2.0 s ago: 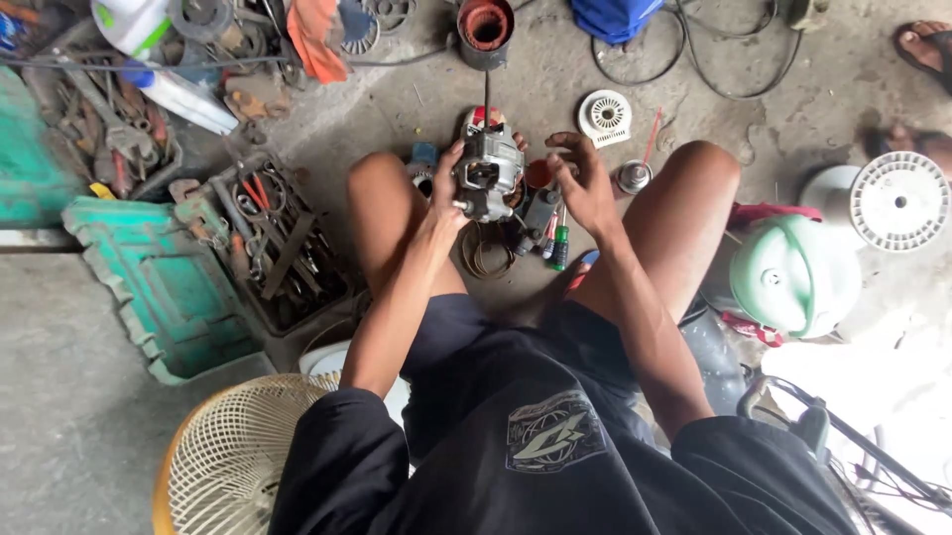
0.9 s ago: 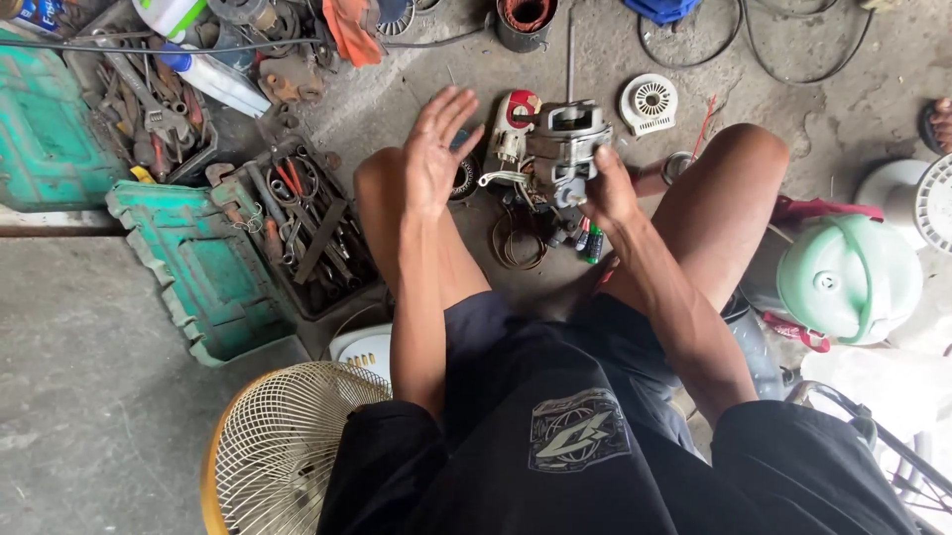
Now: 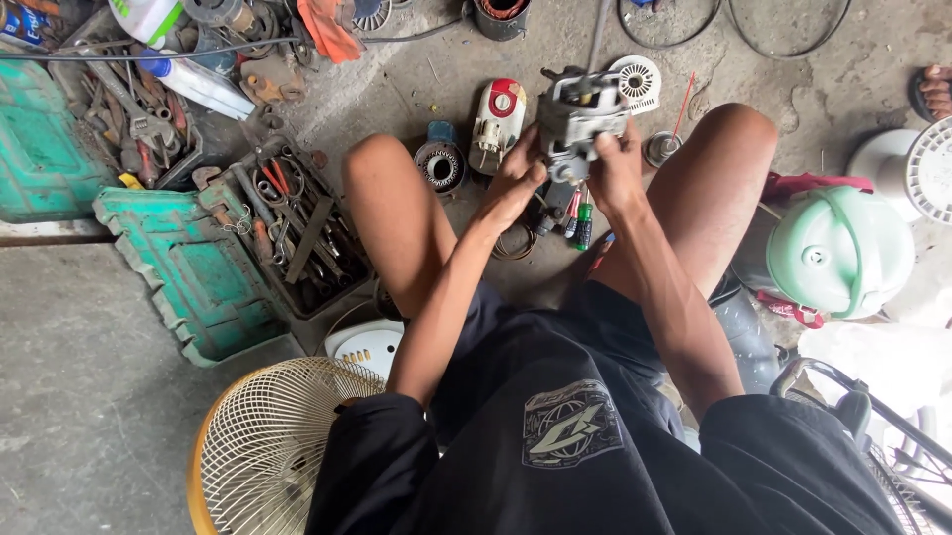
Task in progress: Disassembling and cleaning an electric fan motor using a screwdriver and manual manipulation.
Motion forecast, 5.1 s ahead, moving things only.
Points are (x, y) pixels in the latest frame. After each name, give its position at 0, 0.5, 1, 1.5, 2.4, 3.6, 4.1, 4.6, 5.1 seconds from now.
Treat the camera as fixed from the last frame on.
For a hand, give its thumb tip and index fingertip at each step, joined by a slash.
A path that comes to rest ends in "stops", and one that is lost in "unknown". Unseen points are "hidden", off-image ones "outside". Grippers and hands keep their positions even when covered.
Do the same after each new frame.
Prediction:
metal fan motor with shaft: (580, 122) (527, 150) (549, 177) (552, 179) (550, 181) (549, 181) (552, 178) (571, 131) (545, 165)
left hand: (550, 167)/(553, 115) (519, 158)/(534, 126) (533, 175)/(545, 171) (535, 175)/(559, 169) (524, 176)/(561, 167) (519, 178)/(562, 169) (528, 186)/(559, 167) (547, 127)/(529, 85) (543, 101)/(565, 65)
right hand: (597, 130)/(605, 96) (604, 111)/(597, 98) (562, 111)/(550, 90) (553, 124)/(560, 93) (558, 121)/(553, 99) (557, 123)/(549, 98) (551, 127)/(567, 79) (586, 148)/(572, 105) (585, 166)/(547, 134)

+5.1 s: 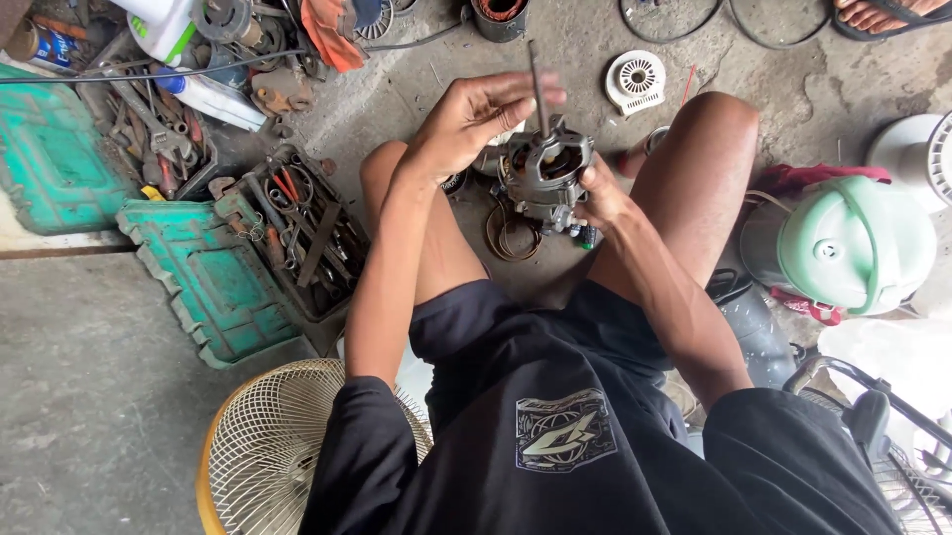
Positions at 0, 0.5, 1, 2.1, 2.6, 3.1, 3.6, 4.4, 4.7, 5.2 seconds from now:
left hand: (534, 115)/(554, 79) (553, 118)/(543, 68) (542, 107)/(512, 109) (542, 106)/(523, 98) (562, 130)/(534, 75) (547, 121)/(530, 106) (545, 115)/(543, 94) (546, 117)/(554, 92) (551, 131)/(568, 81) (531, 125)/(549, 98)
right hand: (585, 176)/(549, 144) (560, 172)/(540, 145) (560, 174)/(551, 148) (569, 174)/(551, 143) (572, 179)/(550, 145) (573, 180)/(551, 142) (581, 176)/(560, 136) (581, 176)/(565, 141) (574, 179)/(559, 144) (573, 179)/(565, 148)

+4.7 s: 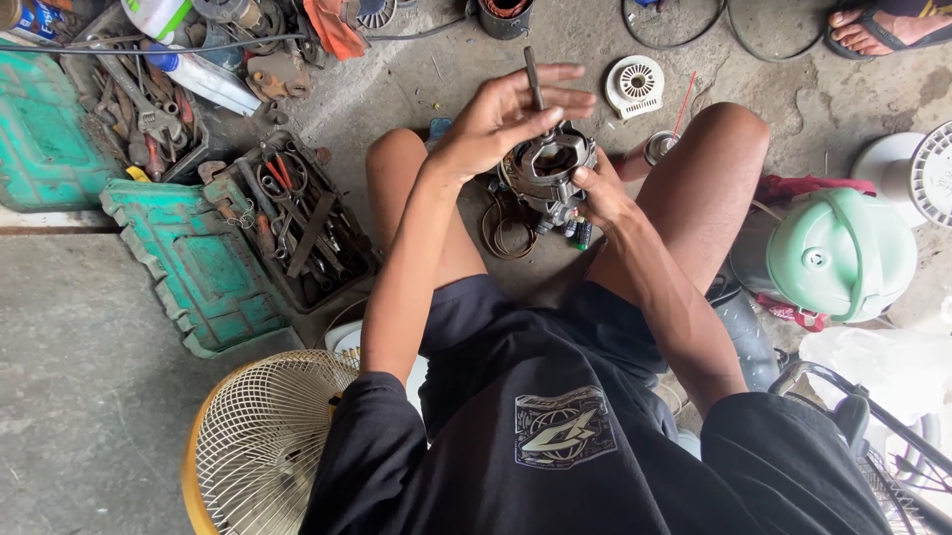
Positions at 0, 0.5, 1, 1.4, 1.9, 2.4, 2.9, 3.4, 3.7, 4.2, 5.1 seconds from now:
metal fan motor with shaft: (550, 171) (550, 174) (551, 173) (553, 174) (556, 165) (549, 175) (567, 171) (590, 162) (589, 165) (588, 167) (603, 160)
left hand: (561, 123)/(582, 72) (541, 116)/(560, 89) (558, 120)/(541, 105) (558, 115)/(524, 119) (543, 104)/(561, 84) (561, 126)/(555, 106) (581, 125)/(565, 108) (591, 102)/(604, 69) (601, 110)/(588, 57) (608, 112)/(578, 64) (556, 185)/(561, 177)
right hand: (578, 174)/(562, 140) (577, 174)/(567, 144) (581, 176)/(567, 143) (580, 179)/(567, 145) (585, 172)/(567, 135) (575, 187)/(562, 144) (595, 179)/(563, 138) (644, 153)/(597, 134) (640, 156)/(588, 133) (645, 152)/(597, 135) (663, 148)/(611, 140)

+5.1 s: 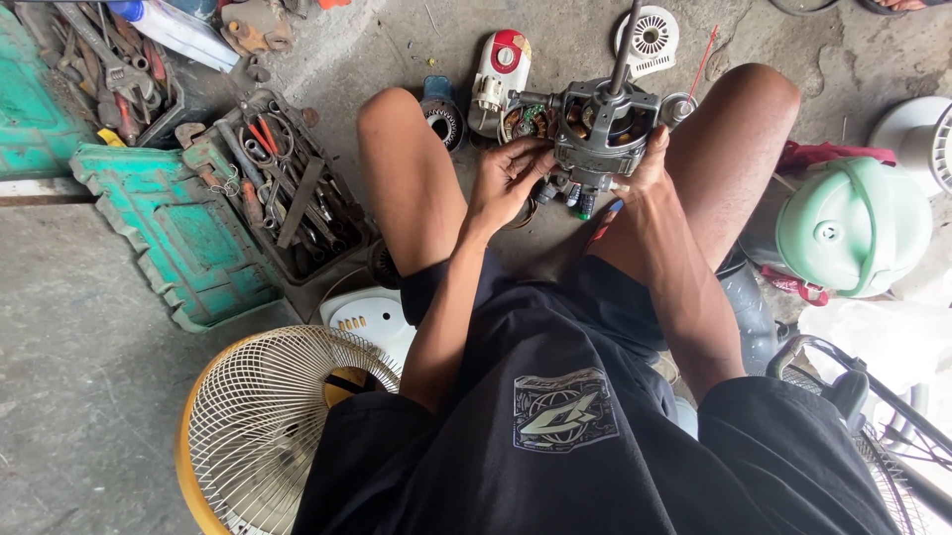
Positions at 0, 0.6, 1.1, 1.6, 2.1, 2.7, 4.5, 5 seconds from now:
metal fan motor with shaft: (605, 131) (605, 127) (609, 124) (599, 128) (565, 148) (565, 144) (453, 132) (463, 140)
left hand: (555, 158)/(560, 149) (551, 150)/(559, 145) (558, 167)/(558, 149) (471, 131)/(475, 114) (567, 78)/(579, 69) (577, 91)/(585, 69) (406, 174)/(446, 76) (418, 188)/(463, 77)
right hand: (668, 117)/(614, 109) (667, 120)/(611, 110) (677, 111)/(601, 90) (663, 110)/(612, 109) (604, 150)/(551, 118) (607, 145)/(560, 103) (588, 154)/(603, 154) (561, 214)/(592, 170)

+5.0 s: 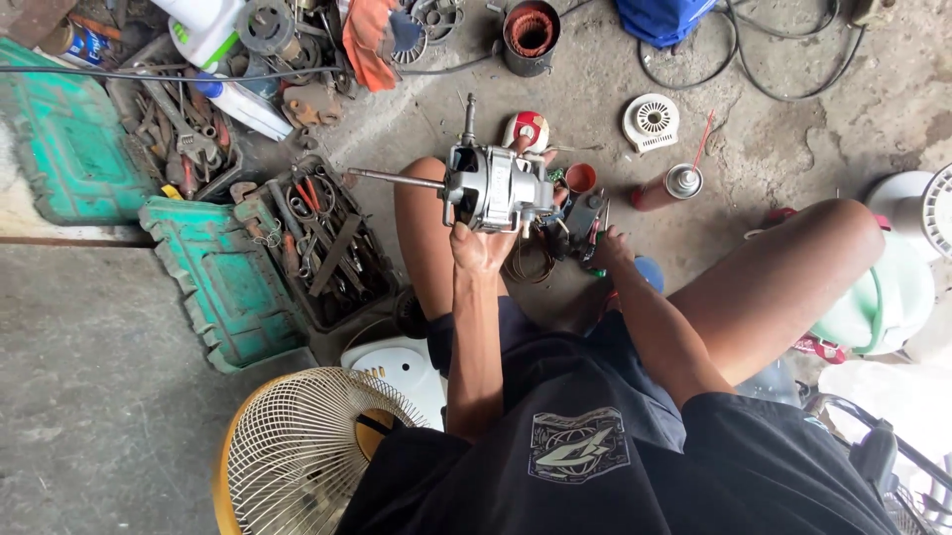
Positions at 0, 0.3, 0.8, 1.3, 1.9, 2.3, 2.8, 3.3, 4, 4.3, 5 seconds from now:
metal fan motor with shaft: (494, 189) (498, 191) (488, 192) (477, 195) (488, 194) (480, 194) (479, 191) (478, 188) (476, 199) (485, 193) (486, 189)
green-handled screwdriver: (599, 265) (599, 265) (599, 265) (608, 268) (609, 264) (615, 257) (613, 259) (623, 249) (614, 234) stops
left hand: (455, 227)/(495, 140) (458, 233)/(499, 139) (453, 227)/(489, 137) (437, 237)/(471, 138) (447, 235)/(485, 143) (440, 231)/(481, 142) (443, 227)/(461, 149) (445, 233)/(455, 153) (444, 241)/(448, 146) (444, 239)/(472, 143) (449, 226)/(480, 138)
right hand: (576, 266)/(606, 226) (572, 259)/(597, 218) (579, 256)/(611, 237) (589, 255)/(615, 243) (585, 258)/(603, 238) (592, 246)/(604, 243) (603, 250)/(607, 254) (611, 245)/(615, 247) (615, 236)/(626, 229) (567, 263)/(594, 253) (576, 251)/(588, 252)

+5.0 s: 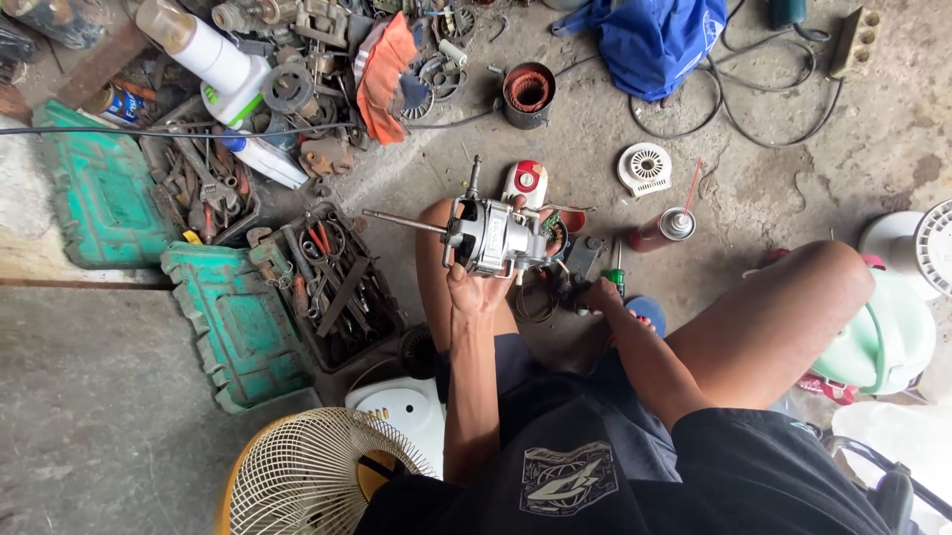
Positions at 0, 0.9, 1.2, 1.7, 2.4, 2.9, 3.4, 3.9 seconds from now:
metal fan motor with shaft: (494, 239) (497, 246) (499, 242) (503, 237) (503, 198) (534, 240) (514, 220) (497, 214)
stars-and-stripes handled screwdriver: hidden (591, 287) (591, 282) (599, 287) (638, 219) (660, 188) (611, 195) (593, 215)
left hand: (459, 274)/(489, 192) (458, 270)/(492, 197) (467, 269)/(500, 200) (470, 266)/(504, 192) (520, 217)/(504, 181) (542, 265)/(526, 202) (478, 219)/(525, 192) (460, 223)/(493, 188)
right hand: (582, 296)/(594, 297) (590, 295)/(608, 290) (581, 307)/(606, 284) (601, 320)/(609, 303) (623, 230)/(638, 216) (694, 167)/(690, 145) (622, 211)/(650, 191) (604, 233)/(632, 217)

